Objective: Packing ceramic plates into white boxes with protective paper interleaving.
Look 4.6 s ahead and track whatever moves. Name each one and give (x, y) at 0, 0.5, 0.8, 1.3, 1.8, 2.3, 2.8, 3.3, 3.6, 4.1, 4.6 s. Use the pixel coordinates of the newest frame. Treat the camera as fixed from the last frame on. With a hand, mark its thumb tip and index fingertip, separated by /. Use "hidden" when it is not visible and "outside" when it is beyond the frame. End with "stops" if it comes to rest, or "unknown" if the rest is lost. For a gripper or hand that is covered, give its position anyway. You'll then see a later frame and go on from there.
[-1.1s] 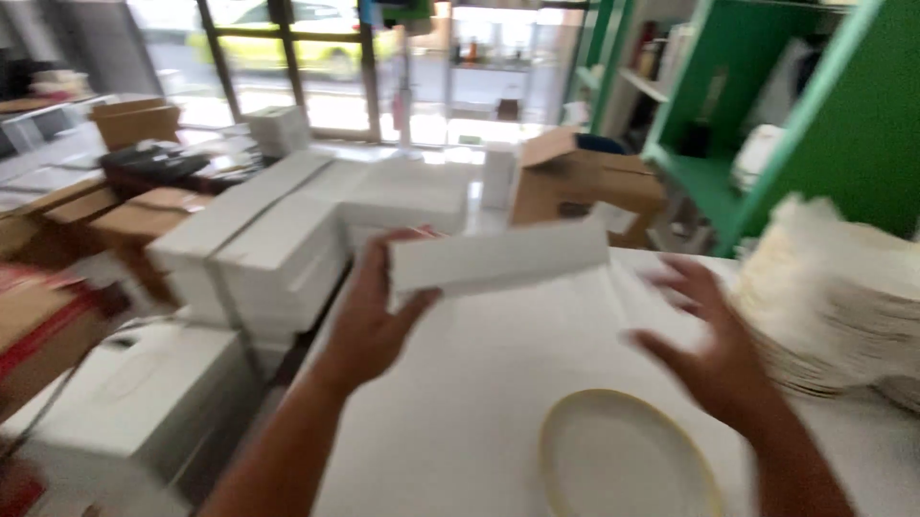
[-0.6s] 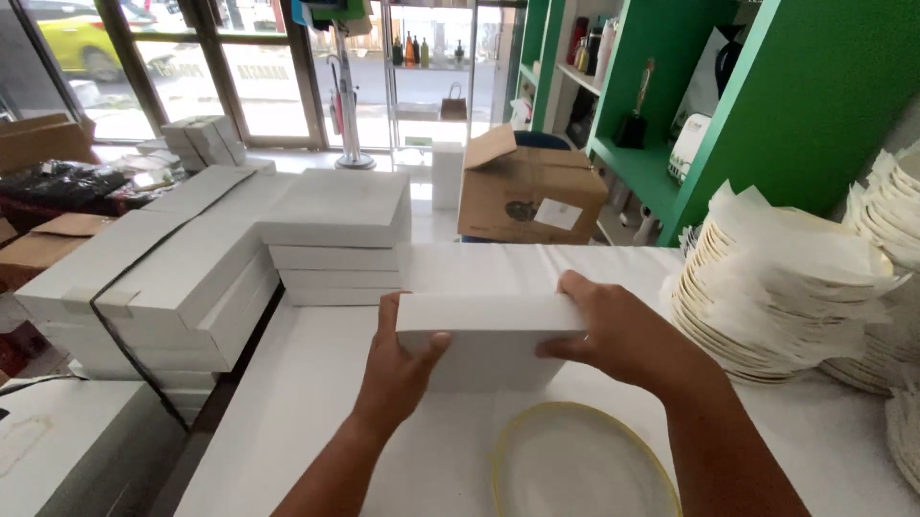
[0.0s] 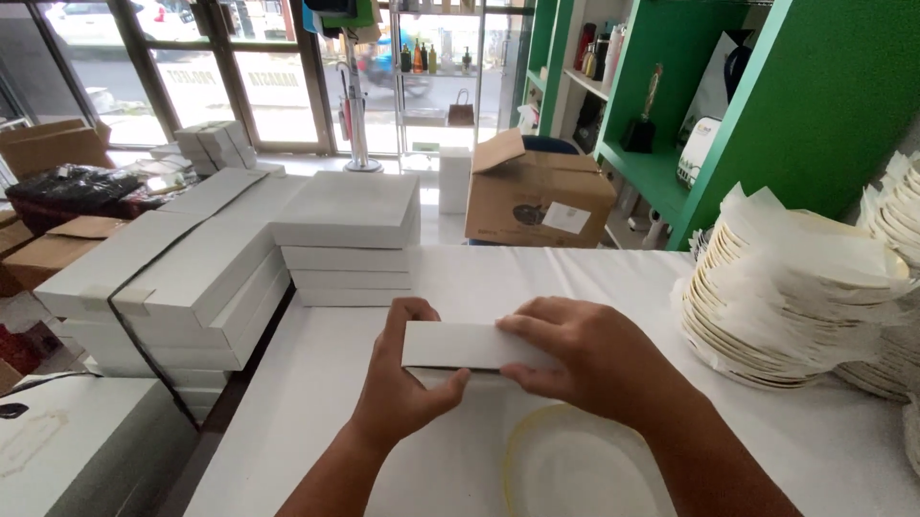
white box with gold emblem: (482, 352) (474, 359) (484, 358) (517, 375) (493, 334) (505, 336) (485, 326) (495, 339) (485, 339) (500, 321) (503, 344)
left hand: (460, 372)/(431, 329) (464, 375)/(443, 333) (452, 349)/(452, 339) (464, 338)/(471, 375) (422, 315)/(435, 354) (502, 387)/(485, 406) (398, 297)/(409, 335) (424, 308)/(418, 352) (459, 355)/(398, 316) (398, 322)/(389, 298) (425, 373)/(468, 342)
right hand: (506, 376)/(500, 328) (515, 372)/(493, 341) (494, 368)/(503, 314) (521, 347)/(523, 331) (547, 326)/(577, 234) (595, 303)/(608, 244) (569, 313)/(561, 320) (548, 370)/(540, 265) (530, 312)/(531, 318) (567, 275)/(557, 282) (566, 298)/(569, 312)

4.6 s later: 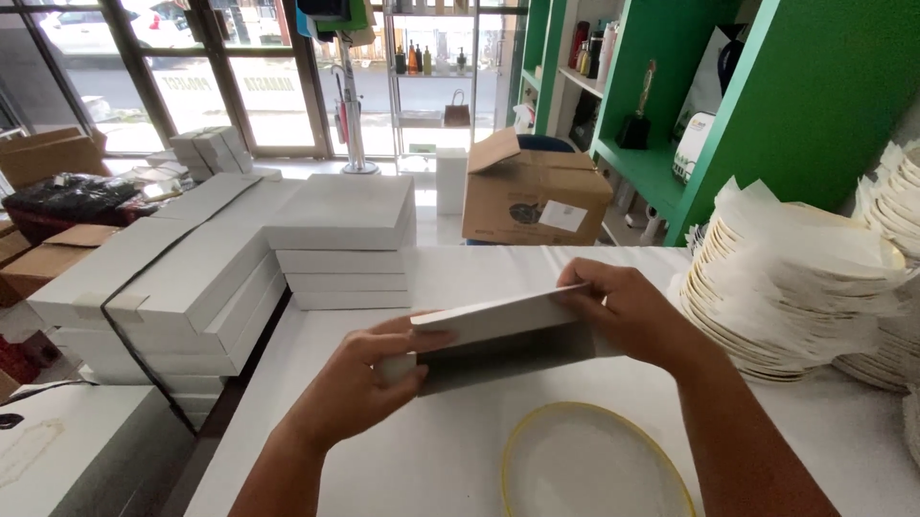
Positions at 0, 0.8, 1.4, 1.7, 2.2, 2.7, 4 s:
white box with gold emblem: (496, 340) (484, 319) (478, 322) (493, 329) (532, 359) (561, 388) (566, 432)
yellow-rimmed ceramic plate with paper liner: (595, 478) (594, 497) (586, 482) (588, 475) (653, 464) (669, 467) hidden
left hand: (418, 371)/(460, 339) (476, 383)/(494, 366) (465, 381)/(488, 364) (480, 386)/(495, 374) (525, 431)/(549, 412) (571, 488)/(595, 479) (498, 398)/(488, 360)
right hand: (559, 293)/(562, 307) outside (658, 505)/outside (656, 507)/outside (737, 504)/outside (732, 480)/(742, 506) outside/(630, 471)

